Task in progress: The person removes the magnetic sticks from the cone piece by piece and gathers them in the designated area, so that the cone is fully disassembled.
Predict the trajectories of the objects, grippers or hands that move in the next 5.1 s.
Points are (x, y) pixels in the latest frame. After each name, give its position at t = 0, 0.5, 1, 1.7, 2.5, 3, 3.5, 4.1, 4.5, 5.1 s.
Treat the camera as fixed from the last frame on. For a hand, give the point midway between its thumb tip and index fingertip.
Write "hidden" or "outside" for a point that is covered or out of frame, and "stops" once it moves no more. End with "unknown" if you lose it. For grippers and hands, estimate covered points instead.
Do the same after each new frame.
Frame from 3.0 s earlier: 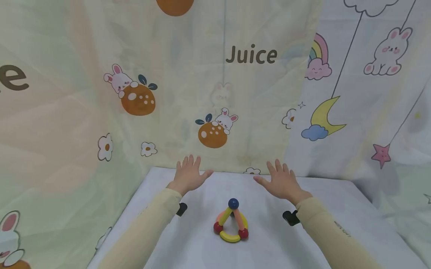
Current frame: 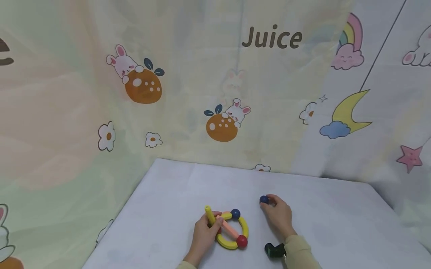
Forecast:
straight pink magnetic stick: (230, 229) (230, 229) (230, 229) (245, 221) (247, 234) (246, 231) (265, 220) (293, 204) stops
straight yellow magnetic stick: (211, 216) (211, 216) (211, 215) (199, 215) (186, 215) stops
red magnetic ball: (242, 241) (242, 241) (242, 241) (242, 241) (227, 228) stops
curved yellow magnetic stick: (244, 226) (244, 226) (244, 226) (244, 226) (232, 215) (231, 215) stops
left hand: (223, 217) (223, 217) (222, 215) (199, 206) (235, 229) (235, 229) (231, 227) stops
right hand: (267, 202) (268, 202) (263, 204) (244, 218) (250, 236) (255, 232) (275, 223) (305, 206) (305, 205) (312, 205)

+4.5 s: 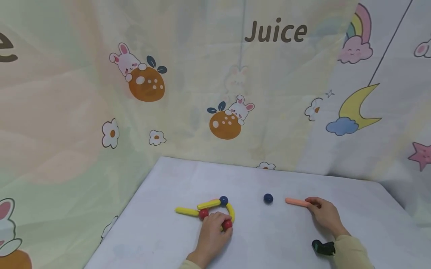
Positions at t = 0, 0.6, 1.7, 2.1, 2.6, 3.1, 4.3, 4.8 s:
straight yellow magnetic stick: (209, 204) (209, 204) (227, 200) (249, 205) (248, 220) (242, 226) (242, 224) (254, 216)
straight yellow magnetic stick: (187, 211) (187, 211) (208, 198) (206, 197) stops
red magnetic ball: (203, 214) (203, 214) (213, 209) (207, 210) (205, 209) (201, 208) stops
red magnetic ball: (227, 224) (227, 225) hidden hidden hidden hidden (193, 237) (193, 237)
dark blue magnetic ball: (224, 201) (224, 201) (223, 209) (223, 211) (219, 213) (213, 212) (218, 216) (217, 215)
curved yellow magnetic stick: hidden hidden (209, 218) (202, 217) (199, 218) (195, 220) (191, 221) (191, 221)
curved yellow magnetic stick: (232, 211) (232, 211) (233, 228) (229, 225) (229, 226) hidden hidden hidden
curved pink magnetic stick: hidden hidden (222, 207) (221, 206) (220, 207) (215, 207) (212, 210) (211, 209)
left hand: (234, 225) (235, 225) (232, 230) (224, 227) (228, 227) (226, 219) (231, 227) (231, 225)
right hand: (311, 204) (318, 204) (229, 204) (252, 205) (252, 220) (250, 231) (253, 224) (268, 217)

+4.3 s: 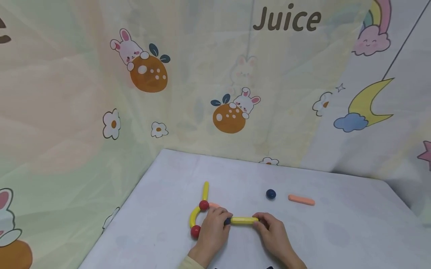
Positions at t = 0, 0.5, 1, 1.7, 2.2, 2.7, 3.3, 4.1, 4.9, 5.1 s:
straight yellow magnetic stick: (244, 220) (257, 213) (299, 207) (304, 208) stops
straight yellow magnetic stick: (206, 191) (206, 191) (206, 191) (206, 191) (206, 191) (206, 191) (206, 191) (238, 207) (240, 221) (240, 220)
red magnetic ball: (204, 205) (204, 205) (204, 205) (204, 205) (204, 205) (204, 205) (204, 205) (221, 210) (222, 216) (223, 218)
red magnetic ball: (195, 232) (195, 232) (195, 232) (195, 232) (195, 232) (195, 232) (195, 232) (197, 219) (198, 205) (199, 204)
curved yellow magnetic stick: (193, 216) (193, 216) (193, 216) (193, 216) (193, 216) (193, 216) (193, 216) (208, 210) (208, 204) (209, 204)
curved yellow magnetic stick: hidden hidden hidden hidden hidden hidden hidden (198, 232) (191, 218) (192, 218)
left hand: (233, 222) (233, 221) (234, 222) (233, 221) (233, 221) (233, 221) (232, 221) (238, 230) (227, 215) (228, 218)
right hand: (256, 220) (271, 214) (315, 211) (320, 210) (322, 212) (324, 211) (237, 219) (247, 207) (248, 226) (250, 223)

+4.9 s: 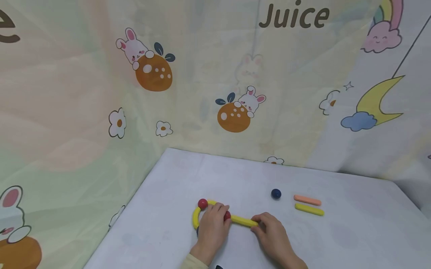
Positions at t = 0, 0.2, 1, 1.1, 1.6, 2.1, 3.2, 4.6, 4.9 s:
straight yellow magnetic stick: (244, 221) (245, 220) (281, 215) (293, 216) (311, 219) stops
red magnetic ball: (227, 216) (228, 218) (222, 214) (223, 214) (225, 215) (225, 215) (241, 226) (255, 223) (250, 226)
red magnetic ball: (203, 204) (204, 204) (202, 198) (204, 197) (206, 198) (206, 198) (229, 202) (230, 209) hidden
dark blue magnetic ball: hidden hidden (194, 222) (195, 222) (196, 222) (196, 222) (210, 220) (205, 208) (200, 208)
curved yellow magnetic stick: (212, 203) (213, 204) (214, 200) (215, 200) (217, 201) (217, 201) (238, 209) (244, 212) (240, 214)
curved yellow magnetic stick: (196, 217) (196, 217) (193, 209) (194, 208) (196, 209) (196, 209) (216, 207) (217, 204) (208, 204)
left hand: (231, 215) (232, 218) (227, 213) (228, 214) (230, 215) (230, 215) (241, 219) (203, 207) (233, 216)
right hand: (253, 226) (255, 223) (293, 218) (305, 220) (325, 223) (325, 223) (238, 228) (252, 223) (247, 226)

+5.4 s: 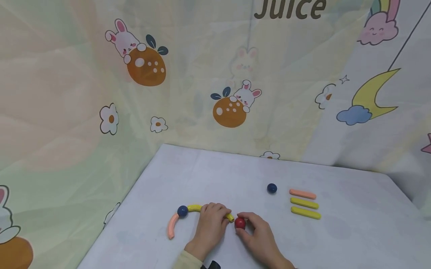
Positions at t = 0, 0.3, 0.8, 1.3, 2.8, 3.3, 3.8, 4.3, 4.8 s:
red magnetic ball: (240, 223) (241, 221) (252, 192) (250, 185) stops
left hand: (232, 218) (229, 216) (226, 215) (226, 216) (227, 215) (227, 215) (227, 215) (227, 210) (230, 211)
right hand: (238, 225) (240, 222) (254, 193) (253, 185) (253, 184) (253, 185) (253, 184) (243, 204) (237, 218)

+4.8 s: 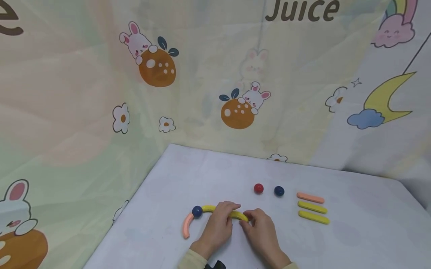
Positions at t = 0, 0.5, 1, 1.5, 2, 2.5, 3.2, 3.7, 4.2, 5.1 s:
red magnetic ball: hidden (231, 216) (228, 215) (229, 214) (230, 215) (231, 215) (241, 221) (245, 223) (255, 212) (257, 199)
dark blue magnetic ball: (197, 211) (202, 212) (200, 212) (201, 212) (201, 212) (202, 213) (212, 216) hidden hidden hidden
curved yellow magnetic stick: (239, 216) (246, 214) (260, 214) (278, 208) (283, 219) stops
curved yellow magnetic stick: (209, 208) hidden hidden hidden hidden hidden hidden (232, 215) stops
curved pink magnetic stick: (187, 225) (195, 226) (192, 226) (192, 227) (193, 227) (195, 228) (204, 229) hidden hidden hidden
right hand: (244, 220) (252, 220) (268, 217) (286, 213) (294, 225) (292, 221) (242, 222) (244, 223) (255, 212) (260, 200)

